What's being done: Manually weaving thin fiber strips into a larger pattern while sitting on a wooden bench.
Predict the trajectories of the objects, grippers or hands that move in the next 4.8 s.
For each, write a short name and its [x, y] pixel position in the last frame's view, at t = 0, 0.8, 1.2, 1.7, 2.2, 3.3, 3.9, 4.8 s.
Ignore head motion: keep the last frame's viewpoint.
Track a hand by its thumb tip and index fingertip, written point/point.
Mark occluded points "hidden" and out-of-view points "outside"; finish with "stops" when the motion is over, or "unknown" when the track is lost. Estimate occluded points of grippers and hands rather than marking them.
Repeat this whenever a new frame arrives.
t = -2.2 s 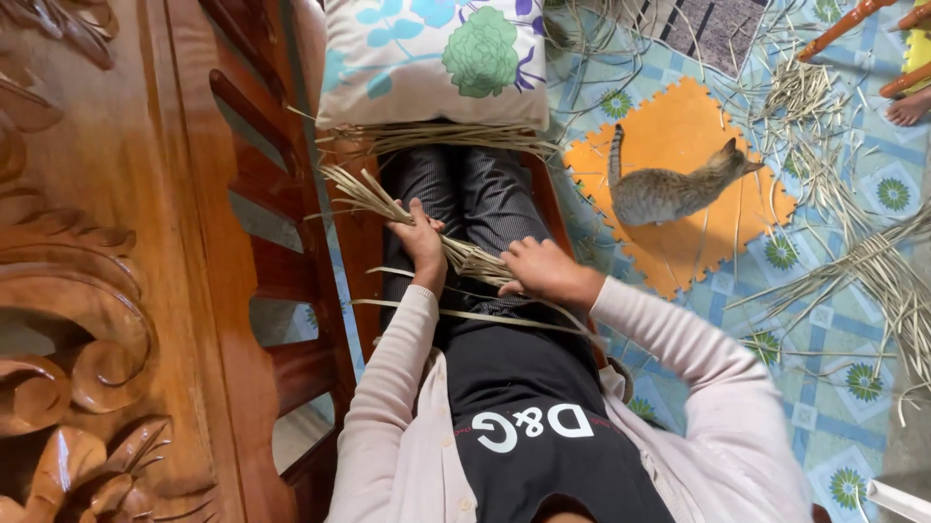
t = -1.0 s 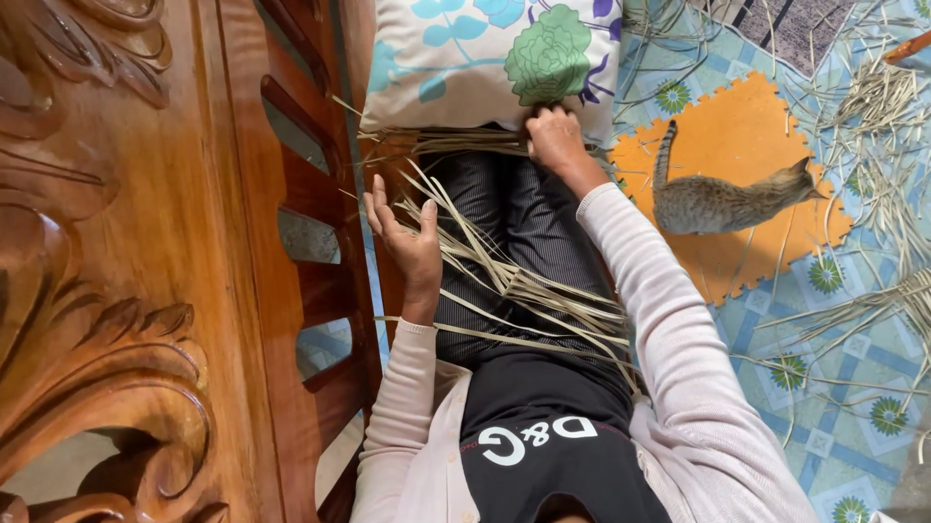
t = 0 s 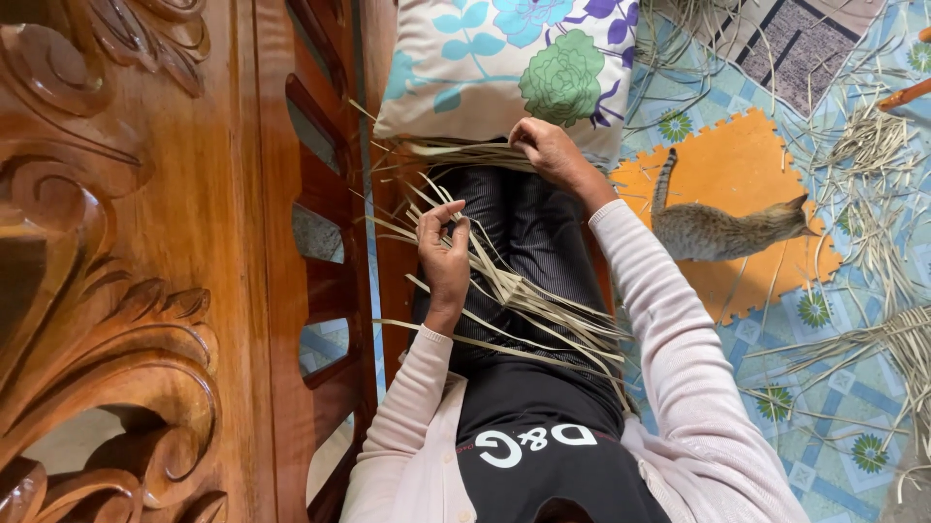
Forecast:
thin fiber strip: [473, 144] [483, 206] [458, 278] [506, 288] hidden hidden hidden hidden
thin fiber strip: hidden hidden hidden hidden hidden [502, 188] [480, 334] hidden
left hand: [467, 218]/[462, 204] [424, 202]/[422, 199] [362, 222]/[348, 214] [374, 236]/[361, 221] [403, 217]/[407, 212] [533, 202]/[536, 195] [366, 271]/[344, 270] [496, 260]/[503, 260]
right hand: [513, 144]/[512, 138] [592, 202]/[592, 201] [595, 332]/[593, 333] [640, 343]/[633, 335] [546, 163]/[548, 155] [559, 215]/[557, 208] [558, 360]/[561, 354] [522, 147]/[525, 141]

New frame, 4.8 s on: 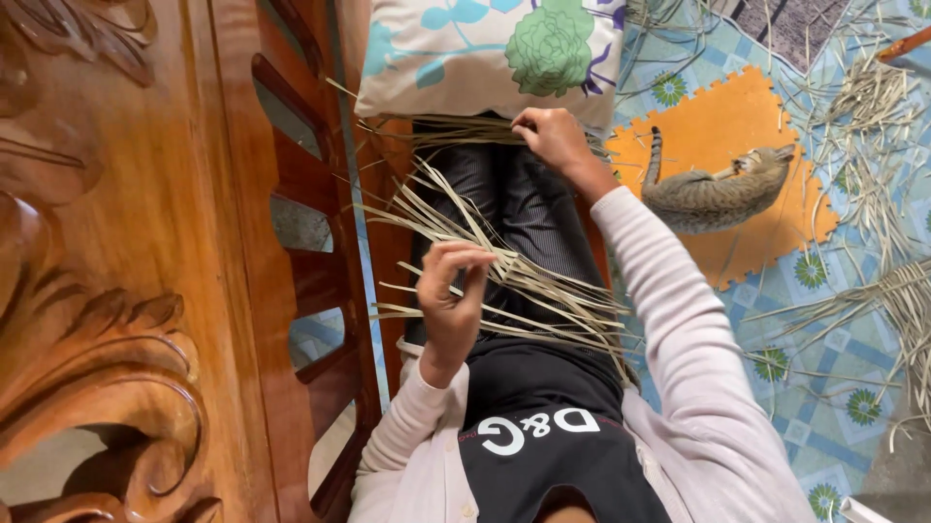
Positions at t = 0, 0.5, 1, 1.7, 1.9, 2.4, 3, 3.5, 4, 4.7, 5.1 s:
thin fiber strip: hidden hidden [444, 189] [512, 219] [482, 244] [497, 253] [492, 283] [502, 254] [457, 272] [500, 311] hidden
small bunch of loose fiber strips: hidden hidden hidden hidden hidden hidden hidden hidden [502, 325] [513, 327] [521, 313]
left hand: [487, 258]/[494, 258] [522, 231]/[529, 219] [519, 182]/[522, 178] [454, 214]/[470, 190] [547, 266]/[554, 252] [573, 284]/[575, 265] [567, 288]/[568, 279] [518, 253]/[520, 251] [409, 252]/[409, 236] [490, 283]/[497, 281] [523, 315]/[518, 311]
right hand: [511, 129]/[513, 123] [506, 121]/[507, 113] [530, 198]/[529, 199] [594, 248]/[592, 247] [574, 278]/[570, 273] [575, 291]/[570, 277] [576, 292]/[576, 294] [668, 272]/[665, 274] [605, 334]/[601, 331] [599, 344]/[601, 327] [521, 333]/[515, 309]

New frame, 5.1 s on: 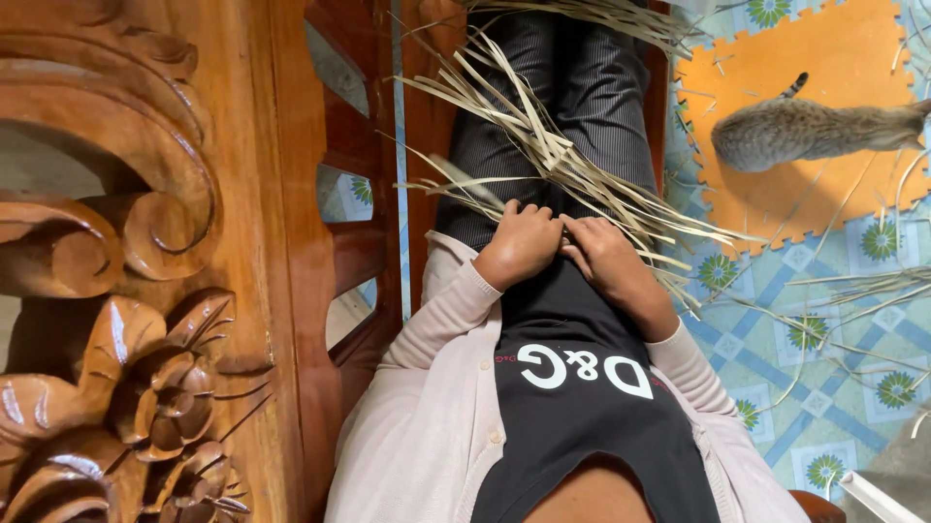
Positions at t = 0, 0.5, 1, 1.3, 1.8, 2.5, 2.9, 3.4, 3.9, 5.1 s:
thin fiber strip: hidden hidden hidden hidden hidden hidden hidden hidden outside [549, 132]
small bunch of loose fiber strips: [560, 228] [546, 232] [521, 226] [532, 226] [559, 242] [509, 223] [506, 220] [506, 223] [495, 224] [495, 224]
left hand: [561, 232]/[556, 227] [534, 234]/[528, 218] [479, 200]/[477, 210] [506, 208]/[505, 211] [572, 233]/[571, 206] [599, 273]/[606, 235] [596, 266]/[603, 230] [615, 264]/[626, 236] [622, 230]/[633, 203] [556, 134]/[562, 128]
right hand: [559, 246]/[556, 219] [563, 241]/[570, 241] [565, 241]/[569, 238] [565, 241]/[567, 237] [642, 129]/[643, 117] [592, 6]/[598, 0] outside/[601, 3] outside outside [694, 179]/[695, 173]

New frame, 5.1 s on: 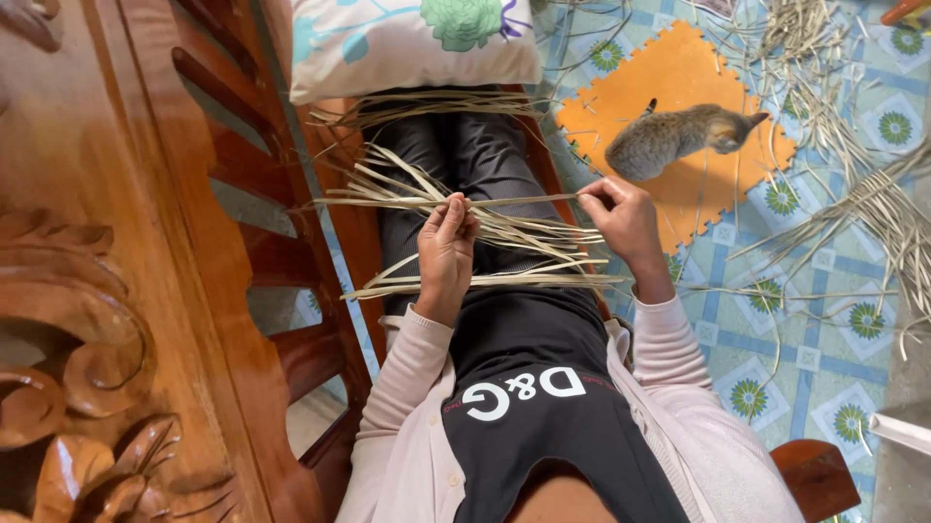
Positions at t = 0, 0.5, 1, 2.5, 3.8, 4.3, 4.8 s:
partly woven bundle of fiber strips: [480, 222] [480, 222] [480, 222] [480, 222] [480, 222] [458, 220] [455, 219]
thin fiber strip: [451, 202] [450, 206] [530, 216] [485, 209] [467, 188] [465, 209] [448, 229]
left hand: [457, 202]/[461, 196] [448, 206]/[451, 193] [524, 233]/[522, 240] [492, 222]/[492, 214] [341, 207]/[349, 209] [443, 227]/[443, 224] [431, 233]/[434, 237]
right hand: [579, 201]/[578, 197] [560, 278]/[537, 276] [529, 231]/[512, 217] [531, 251]/[528, 244] [521, 182]/[521, 182] [463, 214]/[467, 208] [457, 225]/[458, 222]

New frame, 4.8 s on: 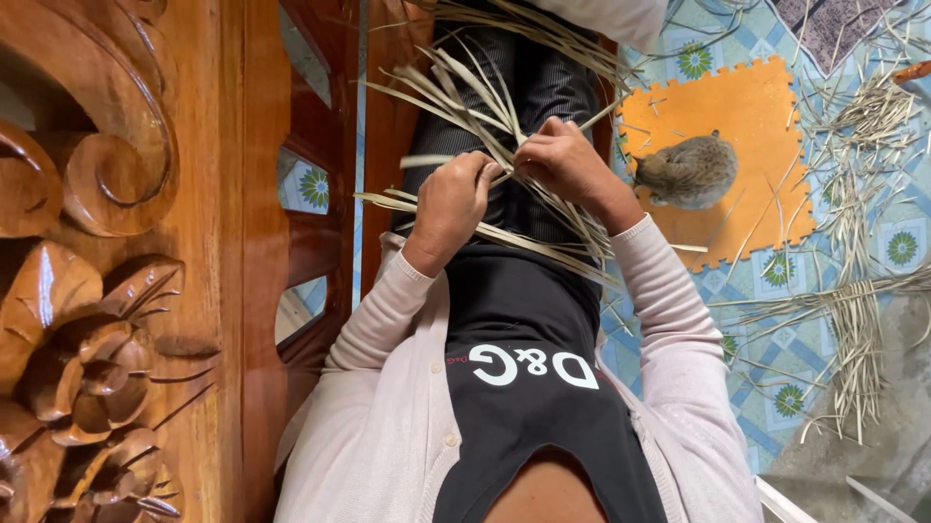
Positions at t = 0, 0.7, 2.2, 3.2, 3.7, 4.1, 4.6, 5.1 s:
partly woven bundle of fiber strips: [512, 163] [533, 158] stops
thin fiber strip: [509, 170] [540, 154] [580, 128] [575, 104] [569, 101] [594, 101] [580, 101] [577, 125]
left hand: [495, 167]/[492, 173] [530, 166]/[522, 158] [522, 162]/[526, 161] [525, 164]/[525, 158] [530, 162]/[533, 158] [528, 162]/[531, 158] [532, 156]/[535, 151] [532, 154]/[535, 149]
right hand: [516, 170]/[520, 167] [542, 155]/[546, 154] [696, 47]/[693, 52] [525, 151]/[531, 134] [529, 142]/[530, 132] [530, 144]/[532, 136] [545, 140]/[545, 133] [543, 165]/[540, 167]

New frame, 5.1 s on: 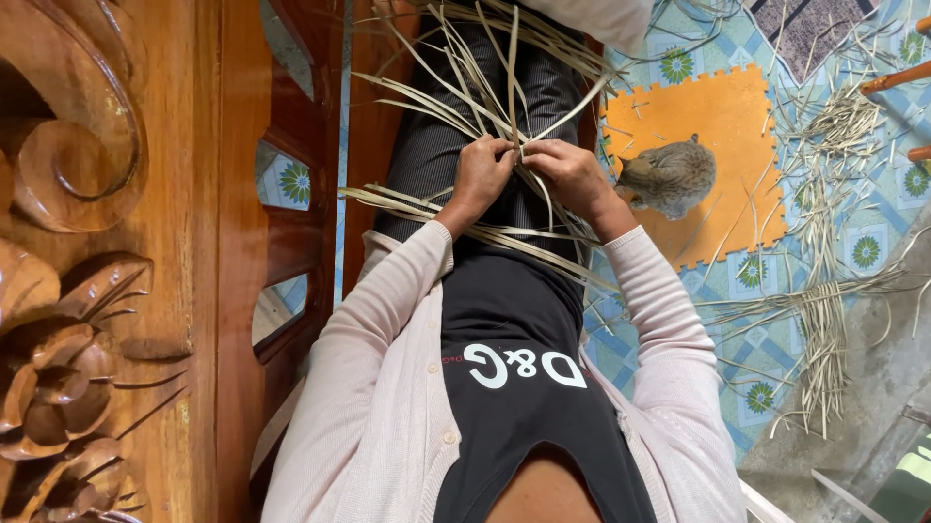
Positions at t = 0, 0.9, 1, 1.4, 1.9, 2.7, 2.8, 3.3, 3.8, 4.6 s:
thin fiber strip: [560, 122] [577, 114] [577, 114] [577, 121] [567, 110] [568, 99] [567, 97] [575, 109] stops
right hand: [526, 162]/[523, 163] [533, 153]/[526, 140] [532, 157]/[526, 144] [526, 154]/[528, 163] [527, 145]/[531, 155] [518, 133]/[521, 134] [521, 132]/[520, 135] [538, 151]/[537, 151] [539, 162]/[533, 160] [536, 144]/[536, 144]

